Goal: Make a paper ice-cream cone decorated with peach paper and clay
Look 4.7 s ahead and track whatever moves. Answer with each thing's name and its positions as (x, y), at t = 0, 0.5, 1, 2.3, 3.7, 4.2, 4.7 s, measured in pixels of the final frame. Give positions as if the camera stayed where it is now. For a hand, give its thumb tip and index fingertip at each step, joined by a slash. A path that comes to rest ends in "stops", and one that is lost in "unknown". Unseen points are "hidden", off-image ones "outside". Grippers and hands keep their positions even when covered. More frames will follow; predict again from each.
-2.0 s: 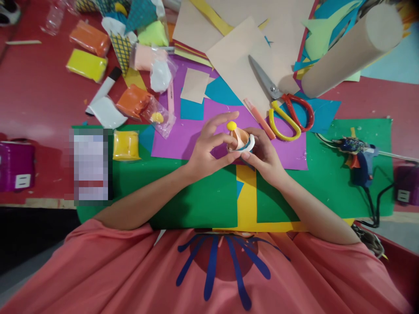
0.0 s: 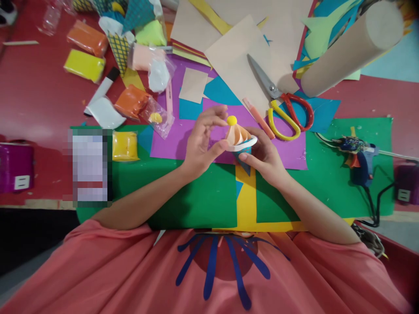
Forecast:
left hand: (226, 146)/(231, 132) (236, 151)/(232, 148) (237, 152)/(231, 151) (233, 148)/(225, 152) (238, 155)/(236, 140) (237, 154)/(237, 145) (235, 150)/(231, 147)
right hand: (237, 155)/(238, 131) (238, 154)/(238, 132) (237, 154)/(239, 137) (231, 164)/(232, 132) (233, 156)/(239, 129) (239, 152)/(240, 136) (236, 154)/(239, 140)

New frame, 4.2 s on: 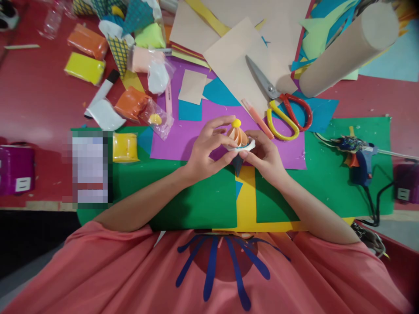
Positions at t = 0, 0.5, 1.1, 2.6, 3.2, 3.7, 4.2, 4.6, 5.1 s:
left hand: (236, 154)/(236, 146) (234, 151)/(231, 148) (234, 147)/(228, 146) (232, 152)/(232, 146) (235, 153)/(231, 153) stops

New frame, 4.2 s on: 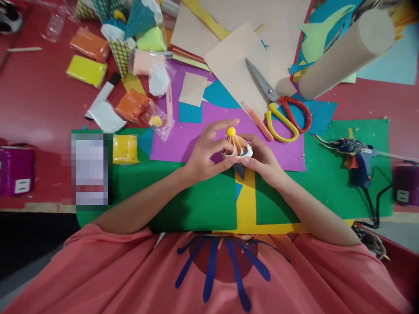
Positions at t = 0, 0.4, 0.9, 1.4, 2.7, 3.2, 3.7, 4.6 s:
blue paper ice-cream cone with peach swirl and clay trim: (238, 152) (239, 152) (238, 151) (240, 149) (239, 148) (238, 152) (241, 147) (244, 144)
left hand: (237, 159)/(230, 156) (237, 158)/(231, 158) (236, 157)/(230, 155) (235, 159)/(238, 144) (235, 154)/(230, 150) (237, 157)/(233, 154) (231, 153)/(239, 140) (230, 154)/(239, 138)
right hand: (238, 159)/(232, 138) (237, 158)/(232, 138) (240, 156)/(233, 140) (244, 151)/(239, 137) (238, 155)/(241, 137) (239, 154)/(240, 143) (233, 158)/(239, 137) (240, 152)/(242, 139)

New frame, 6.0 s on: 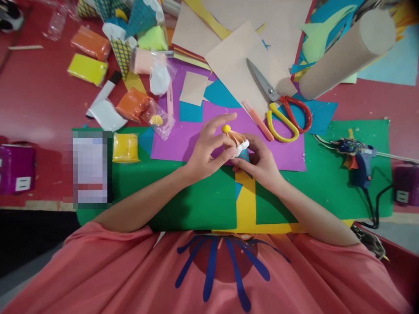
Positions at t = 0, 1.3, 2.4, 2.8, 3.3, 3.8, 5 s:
left hand: (235, 151)/(233, 150) (233, 160)/(251, 136) (235, 153)/(243, 135) (237, 151)/(238, 138) (238, 149)/(238, 142) (236, 147)/(235, 142) (238, 157)/(237, 144)
right hand: (227, 162)/(236, 138) (233, 157)/(241, 133) (239, 151)/(230, 145) (237, 153)/(244, 137) (239, 149)/(239, 145) (240, 149)/(242, 142) (240, 156)/(242, 141)

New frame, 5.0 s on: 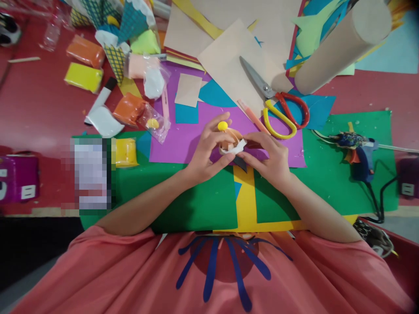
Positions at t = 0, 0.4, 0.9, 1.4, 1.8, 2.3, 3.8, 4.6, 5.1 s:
left hand: (234, 156)/(233, 144) (233, 153)/(232, 150) (235, 152)/(230, 154) (232, 150)/(232, 153) (236, 156)/(231, 155) (227, 155)/(229, 152) (227, 154)/(225, 149) (226, 156)/(229, 138) (229, 161)/(234, 144)
right hand: (237, 155)/(238, 140) (235, 156)/(235, 143) (234, 157)/(231, 152) (235, 153)/(235, 150) (240, 150)/(243, 143) (227, 164)/(230, 136) (235, 159)/(231, 140) (236, 164)/(231, 143) (234, 168)/(228, 146)

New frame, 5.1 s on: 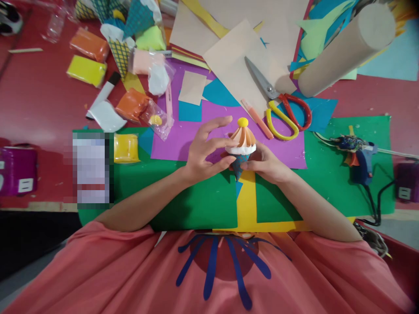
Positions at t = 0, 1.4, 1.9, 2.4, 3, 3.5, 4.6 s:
left hand: (232, 160)/(238, 143) (232, 148)/(234, 135) (231, 146)/(232, 135) (233, 152)/(238, 138) (232, 150)/(240, 131) (232, 150)/(240, 134) (230, 148)/(230, 126)
right hand: (237, 167)/(231, 146) (233, 159)/(236, 134) (236, 158)/(236, 133) (228, 162)/(235, 132) (234, 159)/(237, 131) (233, 159)/(239, 129) (229, 160)/(231, 135)

